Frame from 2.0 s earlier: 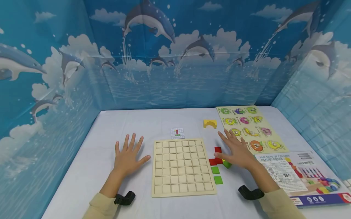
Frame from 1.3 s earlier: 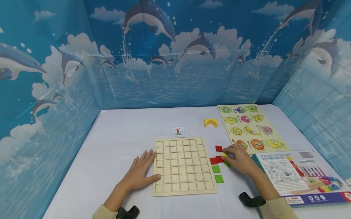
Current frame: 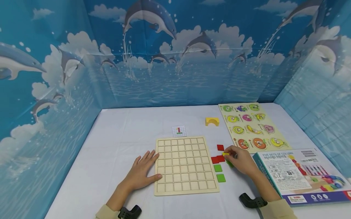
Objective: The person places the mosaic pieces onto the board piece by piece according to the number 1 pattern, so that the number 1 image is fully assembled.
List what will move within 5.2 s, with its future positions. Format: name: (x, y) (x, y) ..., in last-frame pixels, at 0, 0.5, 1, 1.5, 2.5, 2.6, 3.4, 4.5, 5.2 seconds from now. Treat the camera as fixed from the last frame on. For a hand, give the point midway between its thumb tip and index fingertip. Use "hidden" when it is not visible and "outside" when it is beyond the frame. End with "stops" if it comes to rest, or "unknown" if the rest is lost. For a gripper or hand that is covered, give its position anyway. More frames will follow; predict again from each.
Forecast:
yellow triangle tile: (225, 155) (222, 153) (209, 152) (199, 151) (183, 146) (181, 145) (175, 147) stops
right hand: (230, 155) (225, 152) (213, 152) (203, 151) (187, 145) (185, 144) (180, 146) stops

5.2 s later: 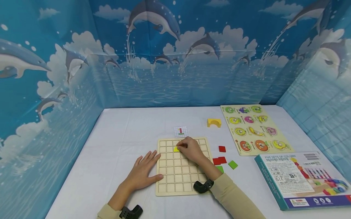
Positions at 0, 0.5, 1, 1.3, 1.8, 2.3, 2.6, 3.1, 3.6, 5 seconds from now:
red square tile: (222, 149) (222, 149) (222, 149) (222, 149) (222, 149) (222, 149) (222, 149) (222, 148) (222, 148) (211, 150)
right hand: (182, 147) (183, 146) (188, 146) (193, 145) (204, 143) (216, 141) (222, 142) (226, 148) (226, 149) (216, 147)

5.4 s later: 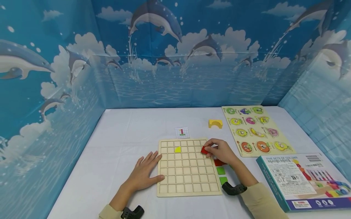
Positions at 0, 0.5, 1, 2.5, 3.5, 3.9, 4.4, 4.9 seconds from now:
red square tile: (205, 151) (197, 151) (192, 149) (184, 150) stops
right hand: (210, 148) (202, 148) (197, 146) (189, 148) (189, 147) (194, 146) (204, 146) (216, 147)

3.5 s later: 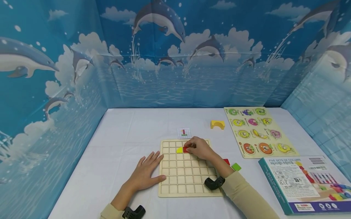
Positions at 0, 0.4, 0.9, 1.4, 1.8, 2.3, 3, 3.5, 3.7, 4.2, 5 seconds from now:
red square tile: (227, 161) (227, 161) (227, 161) (227, 161) (227, 161) (225, 161) (227, 161) (227, 162) (226, 162) (216, 161) (203, 162)
right hand: (191, 148) (196, 147) (206, 147) (218, 147) (225, 151) (228, 161) (230, 163) (231, 158) (229, 158) (219, 158) (205, 159)

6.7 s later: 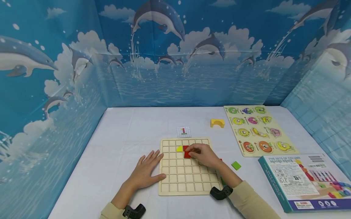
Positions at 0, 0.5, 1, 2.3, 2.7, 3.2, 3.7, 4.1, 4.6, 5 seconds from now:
right hand: (193, 153) (191, 153) (191, 154) (201, 154) (207, 154) (215, 154) (223, 157) (224, 160) (224, 161) (224, 158)

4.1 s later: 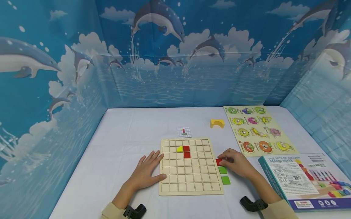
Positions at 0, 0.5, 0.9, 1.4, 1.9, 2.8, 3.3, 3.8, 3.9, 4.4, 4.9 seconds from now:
red square tile: (219, 162) (219, 162) (220, 161) (216, 161) (209, 161) (198, 160) (193, 159) (189, 161) stops
right hand: (224, 160) (225, 161) (225, 158) (220, 157) (213, 157) (203, 158) (198, 158) (195, 160) stops

